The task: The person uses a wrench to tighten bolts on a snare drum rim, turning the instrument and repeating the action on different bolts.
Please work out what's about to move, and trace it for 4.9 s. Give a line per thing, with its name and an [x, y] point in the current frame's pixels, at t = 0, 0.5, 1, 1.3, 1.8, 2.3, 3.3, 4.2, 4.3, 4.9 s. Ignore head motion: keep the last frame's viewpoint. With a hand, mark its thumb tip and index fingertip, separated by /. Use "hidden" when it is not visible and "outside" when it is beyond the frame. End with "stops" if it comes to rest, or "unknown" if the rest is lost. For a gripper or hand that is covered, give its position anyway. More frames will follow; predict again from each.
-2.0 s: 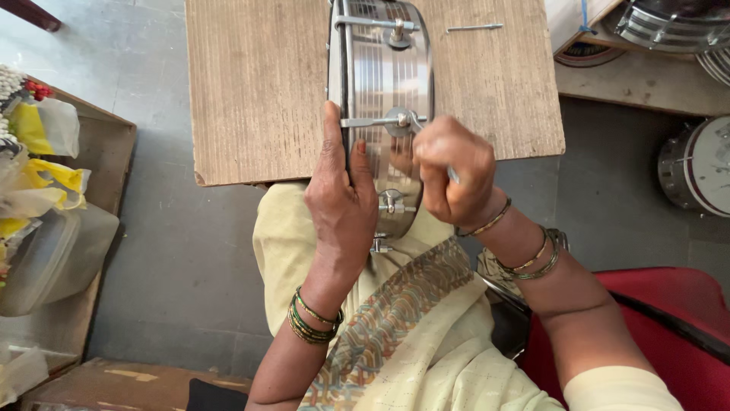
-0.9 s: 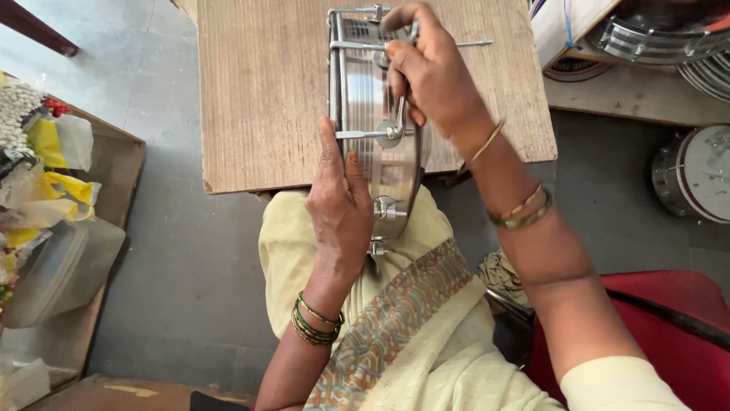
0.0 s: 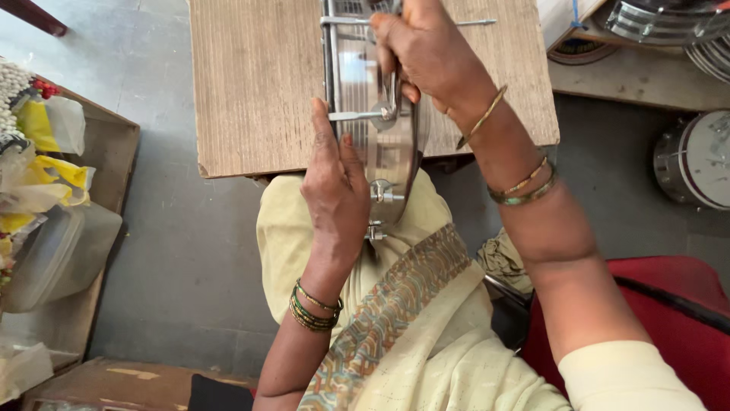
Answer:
steel snare drum: [374, 105] [355, 101] [365, 111] [354, 104] [366, 108] [362, 115] [362, 112] [369, 113] [371, 114] [378, 119]
open-ended steel wrench: [395, 65] [395, 116] [391, 66] [407, 115] [379, 66] [404, 128] [446, 116] [443, 102] [432, 142] [418, 87]
left hand: [347, 141]/[311, 101] [330, 128]/[291, 92] [336, 145]/[296, 107] [331, 142]/[290, 103] [342, 141]/[304, 102] [344, 153]/[310, 113] [343, 149]/[309, 110] [353, 150]/[320, 112] [353, 154]/[323, 116] [359, 159]/[328, 121]
right hand: [379, 23]/[369, 6] [396, 132]/[408, 126] [388, 9]/[376, 9] [400, 104]/[407, 89] [362, 27]/[354, 0] [397, 121]/[401, 100] [449, 105]/[468, 87] [429, 89]/[435, 64] [428, 139]/[434, 123] [407, 51]/[400, 27]

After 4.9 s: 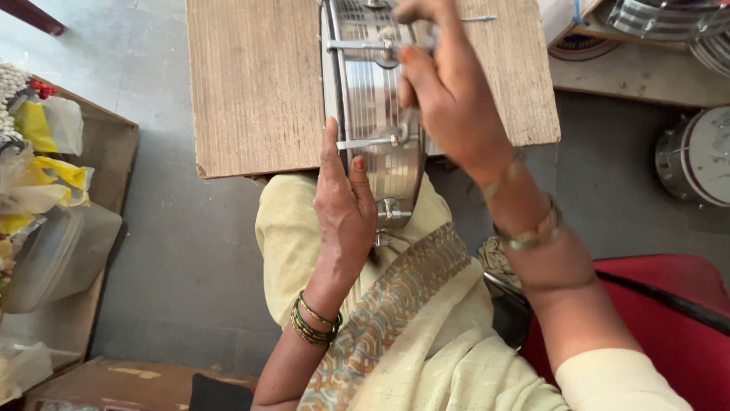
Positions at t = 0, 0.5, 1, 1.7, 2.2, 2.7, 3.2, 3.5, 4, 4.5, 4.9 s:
steel snare drum: [375, 119] [378, 107] [376, 115] [379, 116] [378, 110] [381, 121] [375, 112] [373, 111] [368, 131] [381, 131] [374, 133]
open-ended steel wrench: [415, 87] [447, 151] [449, 91] [420, 93] [448, 149] [435, 89] [436, 161] [441, 158] [417, 90] [413, 96] [488, 83]
left hand: [357, 159]/[326, 121] [364, 163]/[336, 124] [363, 164]/[333, 124] [365, 164]/[334, 125] [364, 166]/[336, 127] [362, 165]/[336, 124] [362, 169]/[333, 130] [361, 169]/[334, 128] [362, 169]/[332, 127] [367, 84]/[341, 26] [357, 110]/[318, 57]
right hand: [404, 51]/[397, 26] [440, 136]/[452, 121] [439, 68]/[440, 41] [407, 62]/[401, 45] [443, 138]/[457, 123] [428, 57]/[428, 39] [430, 156]/[435, 151] [429, 146]/[438, 141] [410, 52]/[402, 32] [405, 57]/[401, 38] [499, 47]/[505, 32]

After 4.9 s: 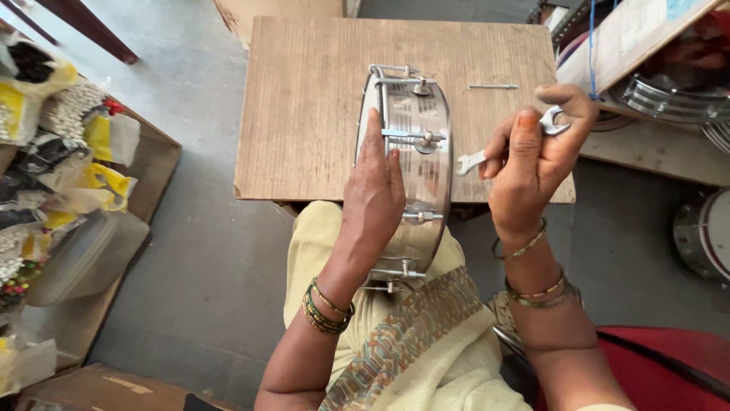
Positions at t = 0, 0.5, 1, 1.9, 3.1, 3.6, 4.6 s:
steel snare drum: [407, 174] [381, 170] [333, 172] [363, 154] [363, 142] [365, 140] [369, 143]
open-ended steel wrench: [512, 142] [481, 186] [403, 240] [414, 209] [409, 128] [396, 77] [401, 63]
left hand: [395, 153]/[368, 107] [342, 125]/[323, 96] [273, 140]/[261, 113] [317, 166]/[301, 133] [340, 145]/[315, 122] stops
right hand: [523, 113]/[529, 102] [489, 159]/[492, 148] [404, 207]/[399, 221] [409, 184]/[406, 191] [406, 121]/[415, 101] [392, 36]/[393, 24] [398, 14]/[395, 1]

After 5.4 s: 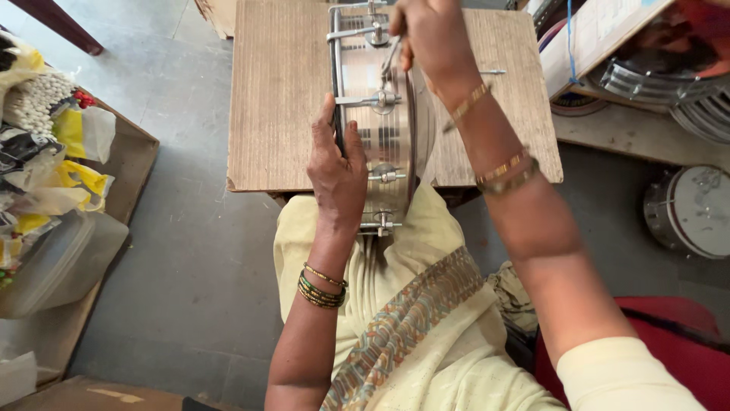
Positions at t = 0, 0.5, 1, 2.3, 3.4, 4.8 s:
open-ended steel wrench: [400, 37] [411, 83] [431, 88] [398, 50] [417, 57] [397, 76]
right hand: outside/[391, 14] [408, 62]/[410, 44] [431, 75]/[432, 61] [389, 8]/[387, 8] [412, 34]/[407, 17] [387, 71]/[390, 65]

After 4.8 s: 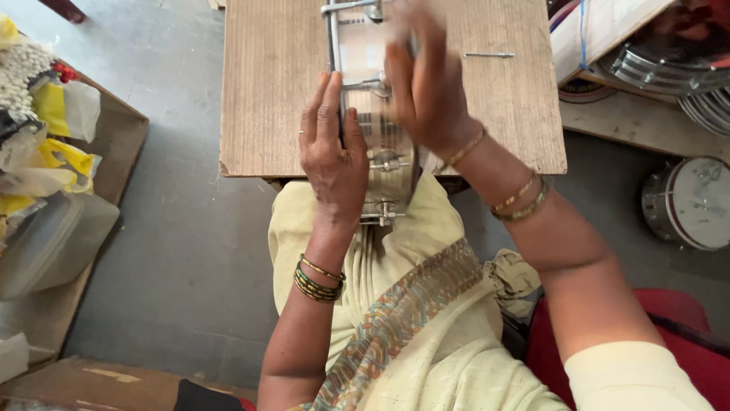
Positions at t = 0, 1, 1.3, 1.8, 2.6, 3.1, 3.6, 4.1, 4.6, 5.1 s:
open-ended steel wrench: [401, 62] [403, 75] [394, 40] [404, 31] [411, 103] [401, 31] [412, 105] [422, 79] [440, 40] [418, 103]
left hand: [348, 109]/[336, 75] [354, 111]/[323, 75] [350, 111]/[321, 74] [357, 111]/[326, 75] [358, 110]/[330, 79] [355, 112]/[327, 74] [358, 115]/[329, 80] [356, 114]/[327, 77] [361, 114]/[323, 78] [363, 115]/[329, 74]
right hand: [391, 56]/[394, 49] [391, 70]/[400, 52] outside/[387, 11] outside [398, 115]/[402, 125] outside [402, 120]/[408, 125] [411, 68]/[419, 45] [434, 27]/outside [409, 100]/[416, 89]

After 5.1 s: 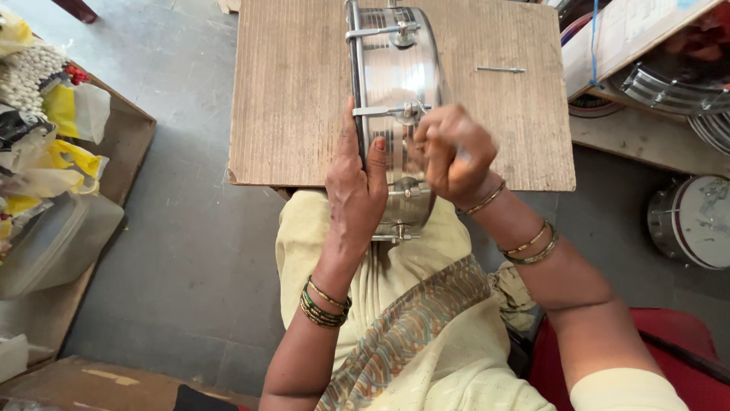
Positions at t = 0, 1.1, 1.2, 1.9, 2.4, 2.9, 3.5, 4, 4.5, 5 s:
open-ended steel wrench: [439, 132] [437, 131] [443, 135] [450, 52] [459, 104] [424, 63] [437, 123] [418, 113] [418, 59] [457, 28]
left hand: [380, 139]/[348, 97] [380, 140]/[350, 99] [381, 140]/[351, 99] [375, 140]/[348, 100] [379, 141]/[349, 99] [379, 141]/[351, 97] [376, 141]/[346, 98] [368, 134]/[340, 92] [372, 134]/[344, 92] [368, 129]/[339, 90]
right hand: [430, 128]/[438, 120] [434, 136]/[441, 129] [432, 119]/[438, 111] [454, 15]/[441, 5] [460, 99]/[478, 74] [420, 17]/[414, 32] [425, 114]/[429, 110] [403, 105]/[404, 90] [408, 18]/[414, 49] outside/[456, 21]

